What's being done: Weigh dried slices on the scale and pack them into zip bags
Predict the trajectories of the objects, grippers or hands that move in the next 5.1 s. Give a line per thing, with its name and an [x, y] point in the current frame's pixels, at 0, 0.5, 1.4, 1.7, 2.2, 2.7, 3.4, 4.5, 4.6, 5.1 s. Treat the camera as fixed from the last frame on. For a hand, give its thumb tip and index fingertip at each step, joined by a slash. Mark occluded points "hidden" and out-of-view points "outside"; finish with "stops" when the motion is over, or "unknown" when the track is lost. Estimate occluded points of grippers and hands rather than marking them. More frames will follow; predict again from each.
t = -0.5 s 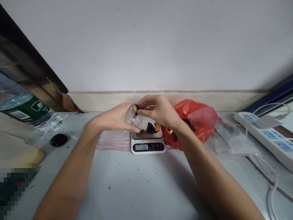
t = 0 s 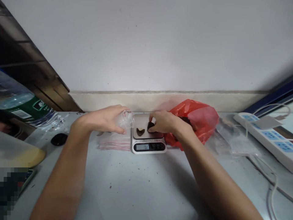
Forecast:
clear zip bag: [121, 123] [122, 122] [125, 120] [129, 115] [140, 114] [147, 119] [147, 114] [238, 131] [234, 135] [236, 130]
bunch of dried slices: [149, 127] [148, 112] [122, 126] [126, 126] [142, 125] [145, 130] [144, 121] [231, 122] hidden hidden
right hand: [151, 129]/[151, 125] [147, 120]/[144, 116] [149, 111]/[135, 107] [142, 113]/[149, 112] [147, 104]/[149, 97] [143, 106]/[151, 111] [158, 105]/[167, 109] [245, 124]/[224, 107] [230, 135]/[216, 120] [179, 126]/[190, 128]

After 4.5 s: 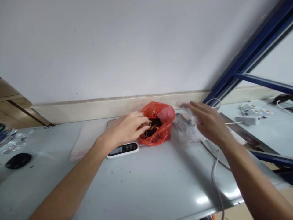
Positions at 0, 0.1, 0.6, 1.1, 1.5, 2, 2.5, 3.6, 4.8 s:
bunch of dried slices: hidden hidden hidden hidden [152, 118] [155, 114] [120, 125] [123, 128] [123, 128]
left hand: [147, 124]/[147, 130] [144, 125]/[144, 131] [130, 122]/[133, 127] [126, 122]/[129, 127] [124, 122]/[127, 126] [116, 122]/[119, 124] [111, 131]/[113, 131] [109, 129]/[107, 134] [124, 134]/[123, 134]
right hand: [191, 118]/[178, 106] [186, 128]/[176, 117] [148, 126]/[155, 127] [151, 128]/[150, 125] [151, 124]/[152, 125] [150, 122]/[153, 122] [114, 131]/[115, 129] [121, 119]/[117, 118] [137, 115]/[136, 116]

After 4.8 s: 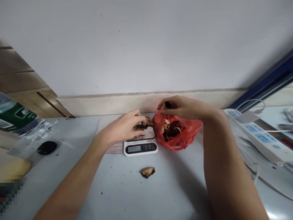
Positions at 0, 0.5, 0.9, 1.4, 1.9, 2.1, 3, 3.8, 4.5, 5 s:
clear zip bag: hidden hidden hidden hidden [106, 139] [108, 128] [117, 114] [121, 124] [120, 120] [117, 119]
bunch of dried slices: [144, 124] [144, 124] [144, 124] [144, 124] [144, 124] [144, 124] [144, 124] [140, 125] [132, 125] [130, 124]
single tan dried slice: [147, 172] [152, 169] [137, 122] hidden hidden hidden hidden hidden hidden hidden
left hand: [144, 132]/[142, 132] [146, 171]/[149, 163] [141, 130]/[138, 126] [135, 125]/[127, 119] [104, 139]/[112, 134] [111, 123]/[113, 116] [131, 128]/[127, 100] [130, 137]/[130, 115] [132, 131]/[129, 112] [126, 128]/[124, 112]
right hand: [160, 112]/[157, 114] [178, 120]/[180, 121] [167, 115]/[164, 115] [158, 114]/[153, 116] [160, 116]/[154, 113] [147, 116]/[137, 113] [134, 109]/[137, 109] [148, 122]/[141, 122] [129, 112]/[131, 107] unknown

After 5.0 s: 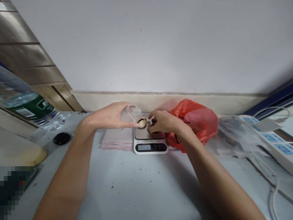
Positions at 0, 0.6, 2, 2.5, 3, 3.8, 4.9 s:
clear zip bag: [130, 116] [132, 120] [136, 116] [150, 121] [152, 122] [150, 115] [238, 132]
bunch of dried slices: [144, 121] [140, 120] [138, 121] [153, 130] [156, 129] [149, 121] hidden
left hand: [140, 125]/[136, 110] [144, 129]/[141, 117] [142, 107]/[145, 100] [139, 102]/[138, 104] [150, 105]/[148, 109] [134, 100]/[135, 106] [183, 116]/[183, 118]

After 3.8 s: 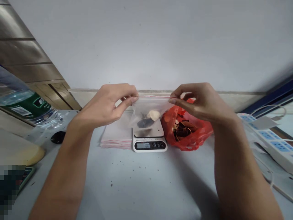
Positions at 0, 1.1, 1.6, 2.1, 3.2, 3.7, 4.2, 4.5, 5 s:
clear zip bag: [149, 113] [240, 130] [240, 128] stops
clear zip bag: hidden hidden hidden hidden hidden [115, 133] [125, 118] [144, 112] [122, 119]
bunch of dried slices: [148, 119] hidden [237, 121] stops
bunch of dried slices: hidden hidden hidden [181, 123] [156, 116] [153, 126] stops
left hand: [133, 97]/[134, 104] [183, 114]/[182, 116] [177, 115]/[175, 119] [176, 116]/[175, 120] [130, 123]/[130, 120] [114, 133]/[119, 134] [136, 101]/[130, 94] [152, 135]/[152, 88] [126, 129]/[128, 109]
right hand: [168, 100]/[172, 106] [230, 129]/[218, 122] [184, 137]/[178, 126] [183, 131]/[174, 120] [158, 124]/[143, 110] [154, 121]/[145, 109] [139, 110]/[138, 115] [142, 111]/[145, 112] [154, 120]/[150, 110]

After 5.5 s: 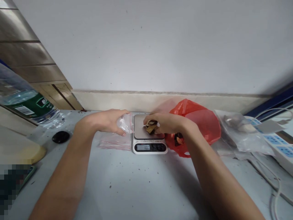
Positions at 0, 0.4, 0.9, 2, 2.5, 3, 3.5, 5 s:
clear zip bag: [124, 123] [134, 124] [137, 118] [145, 116] [149, 120] [150, 114] [168, 119] [262, 133]
bunch of dried slices: [152, 126] [154, 118] [152, 105] [146, 128] [150, 127] [147, 120] [158, 129] [254, 126]
left hand: [126, 133]/[132, 119] [140, 135]/[140, 121] [148, 127]/[144, 112] [144, 105]/[142, 102] [146, 102]/[146, 110] [133, 96]/[132, 102] [171, 95]/[175, 100] [174, 124]/[172, 126]
right hand: [155, 132]/[145, 127] [154, 125]/[146, 120] [148, 115]/[141, 100] [153, 109]/[157, 100] [141, 107]/[155, 112] [166, 102]/[171, 106] [168, 124]/[160, 122] unknown

